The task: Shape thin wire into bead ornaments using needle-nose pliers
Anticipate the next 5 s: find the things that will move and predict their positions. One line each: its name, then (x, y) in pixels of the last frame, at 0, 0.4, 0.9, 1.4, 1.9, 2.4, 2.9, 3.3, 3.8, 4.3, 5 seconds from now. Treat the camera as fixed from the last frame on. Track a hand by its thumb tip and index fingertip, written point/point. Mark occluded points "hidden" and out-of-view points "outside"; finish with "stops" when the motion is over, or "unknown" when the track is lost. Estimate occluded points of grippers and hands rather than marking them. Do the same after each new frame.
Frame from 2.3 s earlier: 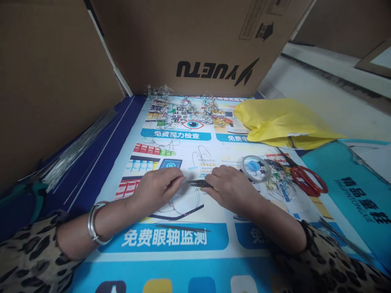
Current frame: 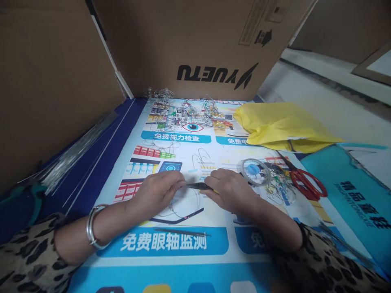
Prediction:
left hand: (183, 183)/(183, 187) (181, 182)/(183, 185) (182, 182)/(183, 186) (183, 182)/(183, 185) (183, 181)/(182, 183) (182, 181)/(177, 185) (179, 180)/(183, 175) (173, 182)/(181, 174) (179, 203)/(186, 183) (181, 207)/(185, 183) (166, 192)/(174, 180)
right hand: (202, 192)/(209, 188) (202, 192)/(209, 188) (201, 191)/(210, 190) (201, 192)/(209, 190) (202, 192)/(209, 190) (204, 194)/(210, 191) (204, 193)/(210, 190) (203, 188)/(208, 185) (200, 192)/(200, 181) (199, 189)/(200, 178) (204, 191)/(205, 181)

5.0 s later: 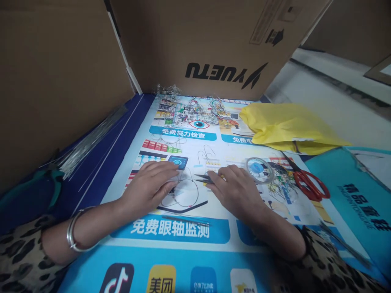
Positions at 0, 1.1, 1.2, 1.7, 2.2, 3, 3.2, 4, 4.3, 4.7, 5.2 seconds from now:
needle-nose pliers: (210, 179) (212, 183) (211, 183) (211, 183) (209, 184) (209, 184) (210, 184) (232, 167) (233, 164) (227, 155) (226, 155)
thin wire ring: (186, 190) (187, 189) (187, 189) (188, 188) (188, 184) (186, 183) stops
left hand: (174, 183)/(181, 173) (162, 184)/(174, 183) (162, 183)/(173, 181) (185, 188)/(191, 190) (182, 174)/(184, 177) (180, 167)/(179, 168) (178, 168)/(181, 168) stops
right hand: (209, 185)/(210, 176) (211, 189)/(210, 179) (210, 189)/(209, 179) (209, 188)/(209, 178) (209, 190)/(208, 180) (209, 190)/(207, 180) (209, 190)/(207, 180) (230, 169)/(235, 169) (230, 166)/(235, 167) (224, 156)/(230, 158) (223, 157)/(229, 159)

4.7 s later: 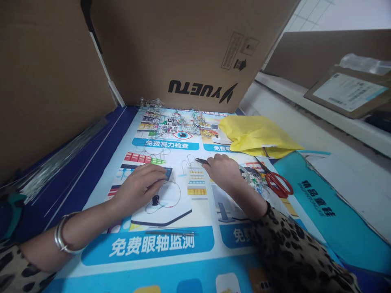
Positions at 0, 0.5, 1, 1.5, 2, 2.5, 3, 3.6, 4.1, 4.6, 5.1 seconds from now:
needle-nose pliers: (208, 163) (208, 163) (208, 159) (209, 154) (189, 170) (191, 180) (189, 184) (188, 186) stops
short bent wire piece: (194, 162) (193, 161) (193, 155) (197, 148) (175, 165) (168, 173) (170, 178) stops
left hand: (163, 181)/(168, 179) (163, 181)/(167, 178) (161, 178)/(166, 172) (161, 157)/(164, 148) (169, 159)/(178, 154) (166, 160)/(173, 168) (171, 166)/(177, 175) (173, 169)/(178, 178) stops
right hand: (206, 164)/(211, 165) (205, 165)/(210, 167) (205, 161)/(210, 162) (205, 156)/(210, 157) (186, 174)/(190, 171) (189, 184)/(191, 176) (195, 184)/(188, 178) (196, 185)/(188, 179) stops

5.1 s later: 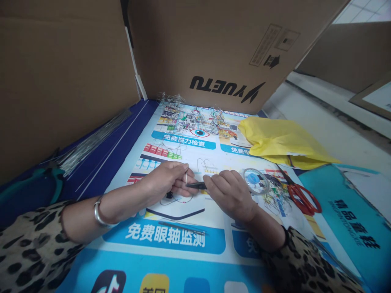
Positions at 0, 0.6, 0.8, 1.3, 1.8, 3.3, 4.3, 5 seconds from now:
left hand: (192, 165)/(195, 178) (192, 164)/(193, 176) (192, 165)/(193, 176) (194, 168)/(194, 179) (193, 163)/(194, 175) (191, 165)/(194, 166) (189, 163)/(191, 163) (190, 165)/(191, 167)
right hand: (209, 185)/(205, 180) (203, 188)/(204, 185) (200, 192)/(205, 190) (200, 194)/(200, 195) (203, 190)/(205, 184) (204, 186)/(207, 181) (207, 185)/(204, 178) (209, 182)/(206, 175)

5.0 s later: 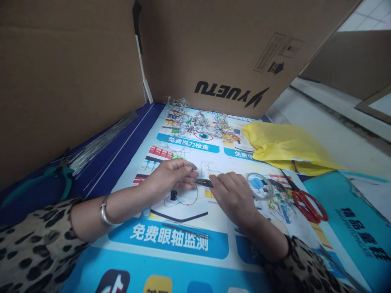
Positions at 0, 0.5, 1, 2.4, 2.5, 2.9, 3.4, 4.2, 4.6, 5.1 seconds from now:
needle-nose pliers: (210, 183) (208, 186) (197, 188) (198, 191) (198, 190) (199, 191) (201, 192) (204, 190) (208, 188) (208, 187)
short bent wire piece: (195, 174) (193, 175) (191, 179) (193, 182) (193, 182) (193, 181) (192, 181) (192, 179) (192, 177) (191, 174)
left hand: (194, 168)/(196, 169) (195, 167)/(195, 170) (194, 169)/(195, 172) (196, 174)/(196, 178) (195, 173)/(196, 177) (195, 174)/(197, 176) (195, 174)/(199, 178) (194, 168)/(195, 172) (195, 167)/(195, 171) (198, 173)/(191, 175)
right hand: (213, 185)/(210, 178) (210, 187)/(208, 180) (206, 189)/(199, 181) (203, 191)/(199, 184) (204, 191)/(200, 184) (205, 190)/(201, 184) (202, 194)/(199, 190) (207, 190)/(204, 185) (209, 189)/(206, 185) (207, 190)/(207, 190)

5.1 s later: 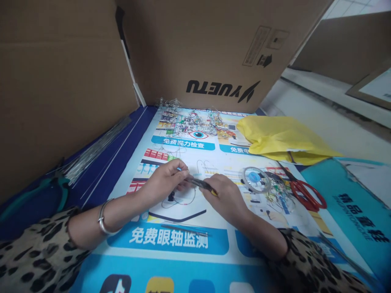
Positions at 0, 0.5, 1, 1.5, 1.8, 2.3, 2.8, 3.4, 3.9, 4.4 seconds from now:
left hand: (192, 172)/(186, 174) (190, 174)/(190, 179) (185, 175)/(186, 179) (187, 175)/(186, 181) (187, 176)/(187, 181) (185, 168)/(190, 177) (190, 177)/(187, 188) (190, 177)/(188, 185) (191, 178)/(188, 190) (192, 180)/(189, 191)
right hand: (204, 188)/(204, 189) (204, 187)/(206, 191) (202, 189)/(204, 191) (201, 190)/(202, 192) (200, 190)/(202, 193) (204, 185)/(207, 193) (201, 190)/(204, 195) stops

